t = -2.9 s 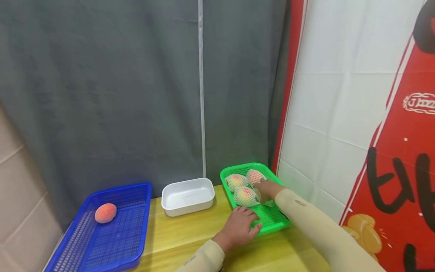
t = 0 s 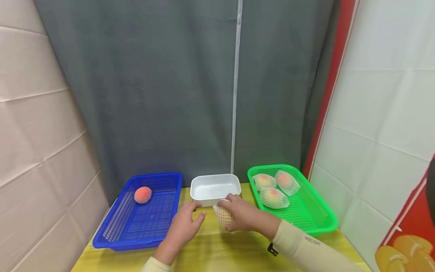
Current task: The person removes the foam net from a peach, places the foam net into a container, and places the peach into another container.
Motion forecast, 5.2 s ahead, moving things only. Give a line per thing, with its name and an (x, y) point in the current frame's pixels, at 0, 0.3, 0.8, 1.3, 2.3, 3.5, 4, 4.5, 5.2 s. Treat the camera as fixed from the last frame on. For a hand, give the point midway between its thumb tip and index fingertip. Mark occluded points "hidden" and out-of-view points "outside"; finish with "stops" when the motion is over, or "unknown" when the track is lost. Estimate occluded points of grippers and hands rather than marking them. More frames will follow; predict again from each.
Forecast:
yellow-pink peach: (226, 213) (224, 222) (221, 230) (220, 232) (219, 231) (217, 230) (217, 230) (219, 218) (221, 216)
white foam net: (224, 213) (222, 222) (219, 230) (218, 232) (217, 232) (217, 230) (216, 230) (218, 218) (219, 216)
left hand: (203, 211) (206, 216) (206, 220) (207, 221) (206, 220) (204, 221) (204, 222) (201, 217) (205, 217)
right hand: (222, 220) (221, 227) (218, 236) (216, 237) (218, 231) (219, 236) (219, 237) (220, 223) (220, 220)

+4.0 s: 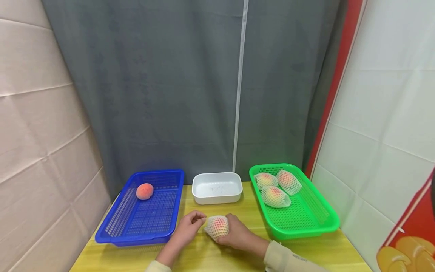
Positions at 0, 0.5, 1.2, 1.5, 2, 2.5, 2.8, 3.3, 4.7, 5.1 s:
yellow-pink peach: (218, 227) (221, 216) (222, 214) (222, 216) (220, 216) (219, 215) (219, 216) (218, 216) (211, 213) (209, 213)
white foam net: (217, 227) (219, 216) (220, 214) (220, 215) (218, 216) (218, 215) (218, 216) (218, 216) (226, 215) (227, 210)
left hand: (205, 220) (203, 214) (206, 214) (209, 216) (212, 218) (214, 219) (215, 218) (214, 218) (213, 213) (212, 213)
right hand: (220, 234) (222, 221) (222, 217) (221, 219) (218, 220) (217, 219) (216, 219) (217, 219) (229, 218) (233, 211)

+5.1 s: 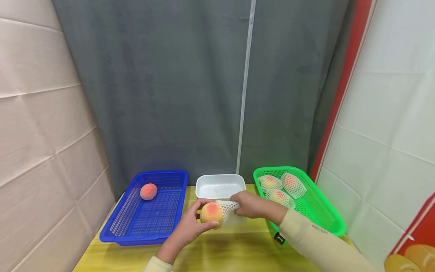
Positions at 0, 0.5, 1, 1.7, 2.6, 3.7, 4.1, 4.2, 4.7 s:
white foam net: (230, 212) (226, 183) (222, 173) (221, 179) (220, 190) stops
right hand: (236, 213) (233, 185) (229, 174) (229, 179) (225, 192) (225, 190) (224, 187) (223, 188) (226, 207)

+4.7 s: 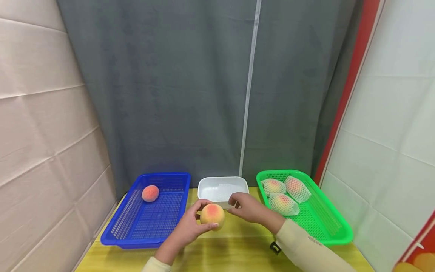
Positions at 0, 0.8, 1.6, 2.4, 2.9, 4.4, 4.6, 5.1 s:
yellow-pink peach: (212, 216) (212, 219) (185, 198) (169, 185) (164, 181) (167, 189) stops
left hand: (215, 216) (214, 219) (188, 198) (169, 183) (163, 179) (165, 189) stops
right hand: (229, 210) (232, 224) (232, 229) (234, 231) (234, 233) (235, 237) stops

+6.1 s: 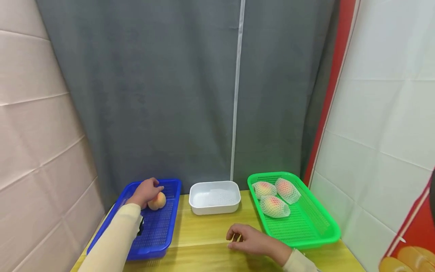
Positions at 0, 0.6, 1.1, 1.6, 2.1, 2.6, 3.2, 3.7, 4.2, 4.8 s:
left hand: (159, 189) (188, 196) (215, 224) (219, 232) (226, 230) (247, 227) (270, 232) (285, 237) (290, 234) (289, 236)
right hand: (228, 245) (228, 240) (229, 238) (229, 238) (235, 230) (262, 217) (274, 216) (278, 213) (274, 206) (269, 203)

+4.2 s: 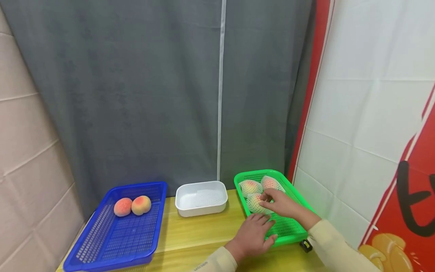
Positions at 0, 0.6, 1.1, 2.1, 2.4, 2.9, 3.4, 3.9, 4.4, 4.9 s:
peach wrapped in white foam net: (258, 203) (259, 203) (255, 203) (253, 199) (251, 192) (250, 192) (243, 197) (228, 207) (217, 219) (209, 237)
left hand: (276, 230) (276, 232) (276, 234) (275, 236) (276, 236) (275, 236) (251, 227) (200, 215) (191, 218) (192, 228)
right hand: (261, 204) (256, 201) (252, 204) (251, 201) (251, 194) (248, 194) (241, 199) (228, 210) (216, 224) (208, 242)

